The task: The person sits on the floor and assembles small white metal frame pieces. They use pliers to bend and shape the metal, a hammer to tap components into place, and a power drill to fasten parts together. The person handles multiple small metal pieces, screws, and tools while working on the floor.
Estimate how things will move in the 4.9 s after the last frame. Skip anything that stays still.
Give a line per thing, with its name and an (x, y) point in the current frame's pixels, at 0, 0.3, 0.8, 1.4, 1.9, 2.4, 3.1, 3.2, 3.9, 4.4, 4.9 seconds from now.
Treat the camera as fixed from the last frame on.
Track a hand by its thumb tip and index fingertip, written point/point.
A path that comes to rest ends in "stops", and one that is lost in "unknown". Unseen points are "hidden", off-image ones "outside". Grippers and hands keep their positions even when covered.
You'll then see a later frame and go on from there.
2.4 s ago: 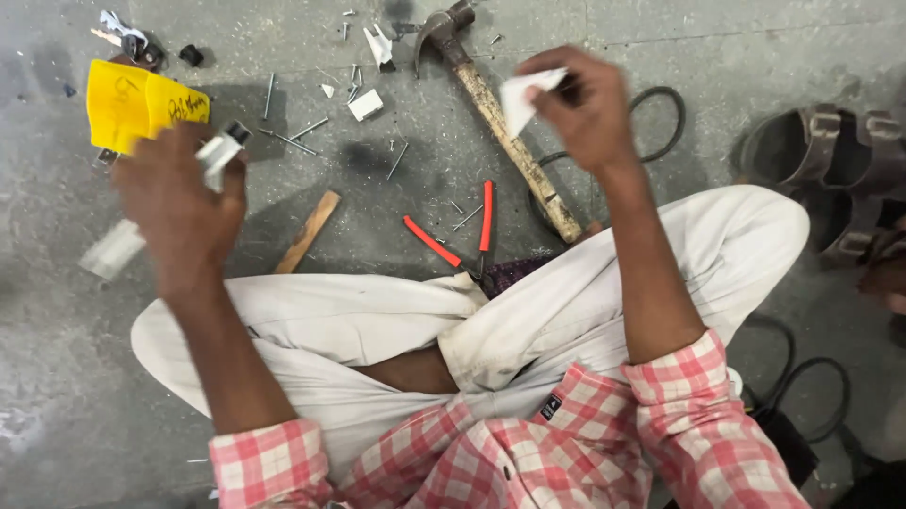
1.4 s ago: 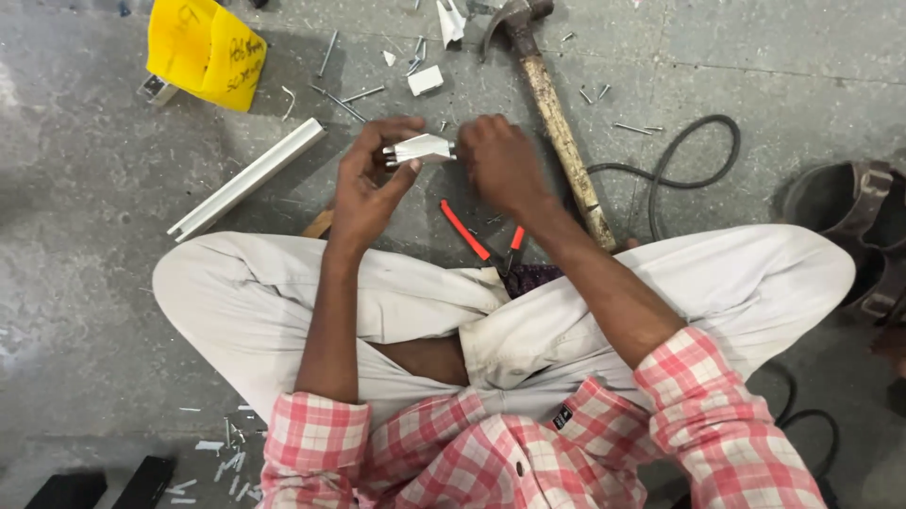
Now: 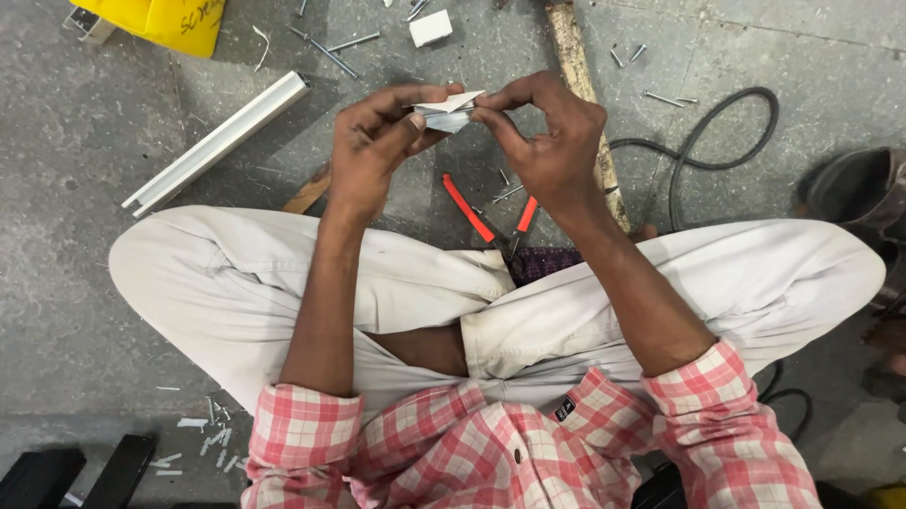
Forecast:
triangular white metal piece: (447, 112) (451, 115) (454, 114) (453, 116) (452, 116) (452, 113) (441, 114) (440, 112) (453, 66) (432, 56) (442, 77)
left hand: (418, 116)/(440, 95) (417, 128)/(446, 98) (429, 116)/(447, 96) (400, 135)/(448, 98) (421, 133)/(448, 96) (418, 108)/(445, 96) (397, 114)/(429, 98) (397, 111)/(425, 93) (420, 61)/(431, 45) (417, 69)/(421, 59) (433, 65)/(431, 73)
right hand: (478, 110)/(494, 99) (481, 112)/(495, 103) (485, 107)/(493, 95) (489, 108)/(501, 98) (487, 109)/(499, 99) (485, 113)/(485, 100) (471, 122)/(478, 81) (469, 128)/(472, 83) (480, 74)/(492, 46) (474, 67)/(471, 74) (474, 64)/(475, 89)

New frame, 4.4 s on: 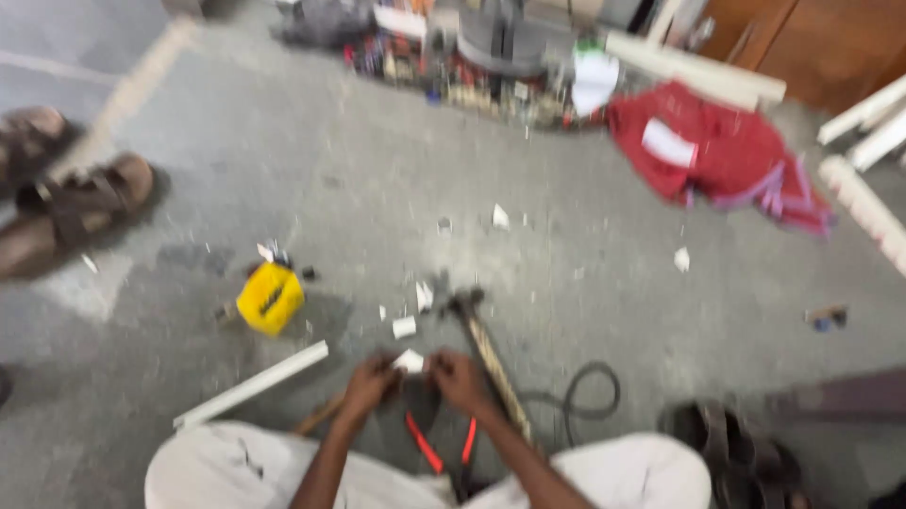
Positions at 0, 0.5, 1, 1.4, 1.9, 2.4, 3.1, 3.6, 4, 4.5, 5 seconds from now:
triangular white metal piece: (409, 362) (415, 372) (415, 370) (423, 365) (427, 375) (436, 372) (453, 386) stops
triangular white metal piece: (681, 260) (681, 260) (681, 260) hidden hidden hidden hidden (676, 257) (617, 254) (522, 354) (454, 393)
long silver screw: hidden hidden (390, 372) (386, 361) (396, 358) (420, 370) (413, 379) hidden hidden hidden (436, 405)
left hand: (401, 368)/(403, 363) (410, 363)/(409, 368) (416, 368)/(411, 364) (397, 365)/(397, 349) (404, 362)/(399, 348) (423, 371)/(425, 364) (419, 378)/(420, 377) (416, 387)/(416, 384) (427, 389)/(426, 386) (476, 394)/(479, 384) (451, 402)/(456, 398)
right hand: (432, 364)/(431, 369) (432, 362)/(434, 377) (427, 373)/(430, 375) (431, 371)/(436, 372) (439, 399)/(455, 402) (446, 372)/(456, 368) (573, 288)/(581, 289) (657, 253)/(677, 247) (624, 246)/(621, 241) (548, 342)/(546, 332) (492, 387)/(486, 377)

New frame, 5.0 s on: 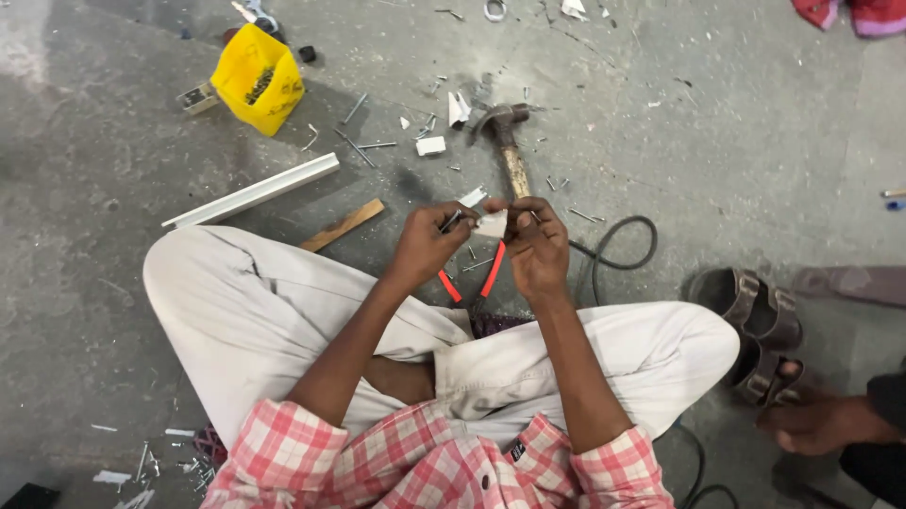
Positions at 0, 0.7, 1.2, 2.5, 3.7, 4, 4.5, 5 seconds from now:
long white metal profile: (255, 192) (255, 192) (255, 192) (216, 214) (421, 204) (371, 192) (386, 206) (419, 219)
triangular white metal piece: (491, 223) (478, 201) (480, 194) (491, 182) (514, 163) (528, 154) (505, 168) (512, 152)
long silver screw: (450, 221) (432, 209) (447, 220) hidden (403, 179) (365, 183) (391, 180) (402, 180)
left hand: (469, 222)/(474, 217) (460, 213)/(457, 202) (458, 221)/(459, 212) (314, 175)/(302, 148) (439, 196)/(416, 172) (413, 182)/(376, 183) (438, 203)/(416, 155) (448, 216)/(432, 166)
right hand: (526, 217)/(519, 202) (473, 228)/(475, 199) (463, 234)/(474, 224) (484, 229)/(481, 221) (487, 215)/(479, 192) (479, 218)/(474, 195) (472, 221)/(467, 202) (495, 220)/(500, 196)

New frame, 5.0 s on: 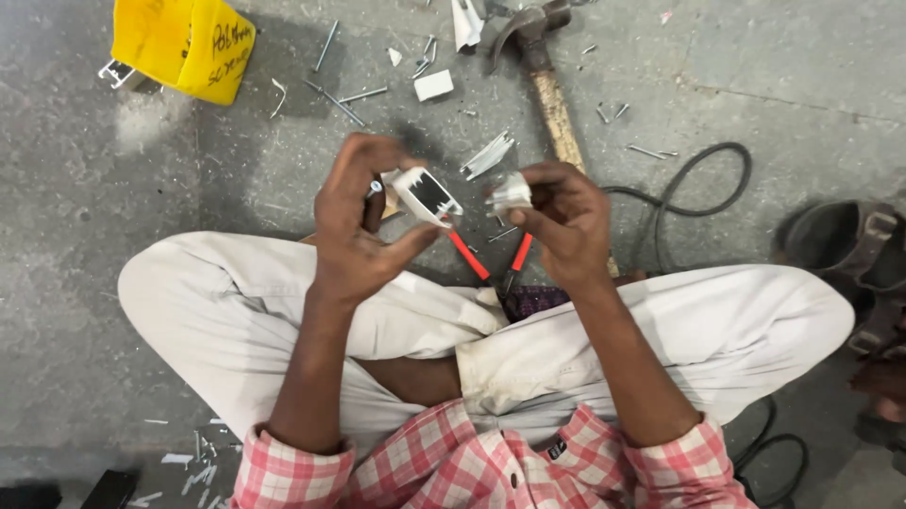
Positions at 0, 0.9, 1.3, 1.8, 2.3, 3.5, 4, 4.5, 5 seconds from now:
long white metal profile: (423, 197) (365, 234) (380, 321) (376, 305) (385, 275) (411, 248) (422, 246) (406, 255) (382, 271)
triangular white metal piece: (510, 194) (521, 222) (522, 243) (535, 247) (523, 253) (547, 276) (531, 282) (546, 248) (552, 264)
long silver screw: (375, 187) (369, 218) (394, 286) (426, 247) (435, 223) hidden hidden (440, 234) (446, 231)
left hand: (444, 225)/(415, 163) (413, 236)/(396, 175) (432, 304)/(456, 242) (432, 270)/(474, 234) (464, 271)/(464, 230) (457, 272)/(460, 229) (459, 277)/(476, 221) (460, 277)/(459, 237) (459, 272)/(451, 229)
right hand: (512, 213)/(520, 177) (530, 233)/(528, 194) (528, 259)/(534, 210) (539, 261)/(551, 229) (518, 270)/(543, 240) (540, 264)/(556, 253) (505, 277)/(537, 256) (542, 266)/(576, 226) (544, 291)/(561, 246)

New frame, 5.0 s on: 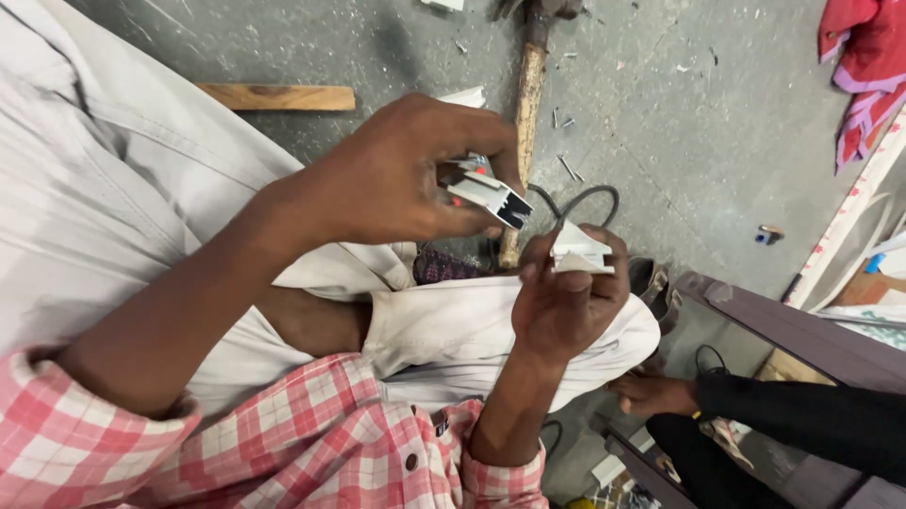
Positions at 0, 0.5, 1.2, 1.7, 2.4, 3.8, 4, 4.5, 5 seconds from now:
long white metal profile: (486, 195) (487, 198) (498, 193) (451, 111) (528, 175) (488, 131) (469, 129) (466, 144) (487, 132)
triangular white metal piece: (579, 250) (559, 252) (565, 255) (560, 250) (545, 238) (506, 139) (495, 142) (501, 48) (479, 57)
left hand: (494, 228)/(502, 176) (497, 231)/(511, 189) (499, 224)/(528, 179) (489, 221)/(526, 165) (532, 212)/(557, 165) (497, 146)/(500, 109) (478, 147)/(476, 109) (467, 150)/(463, 119) (486, 137)/(486, 102)
right hand: (569, 276)/(586, 235) (532, 240)/(568, 222) (537, 231)/(575, 207) (544, 218)/(571, 213) (535, 213)/(599, 173) (559, 197)/(616, 149) (550, 198)/(602, 144) (554, 123)/(523, 105) (569, 114)/(545, 78)

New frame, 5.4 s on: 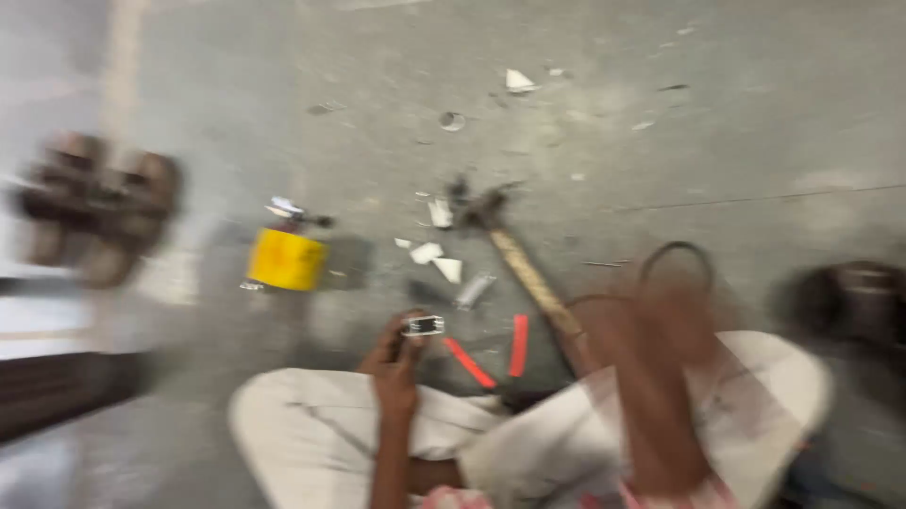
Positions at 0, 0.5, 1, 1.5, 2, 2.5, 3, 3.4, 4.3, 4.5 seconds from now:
long white metal profile: (423, 327) (407, 320) (412, 342) (409, 352) (415, 360) (414, 369) (411, 365) (415, 364) (406, 367) (408, 369)
triangular white metal piece: (518, 82) (516, 89) (452, 259) (443, 334) (446, 351) (443, 365) (451, 362) (464, 346) (469, 360) (467, 365)
left hand: (424, 330)/(421, 310) (407, 327)/(403, 307) (411, 351)/(409, 330) (420, 363)/(412, 339) (422, 373)/(410, 347) (424, 381)/(412, 352) stops
right hand: (446, 210)/(451, 188) (514, 103)/(518, 75) (466, 257)/(457, 245) (445, 349)/(441, 323) (444, 358)/(446, 337) (438, 368)/(440, 345) (442, 374)/(446, 343) (464, 359)/(469, 327) (458, 363)/(459, 337) (453, 367)/(456, 344)

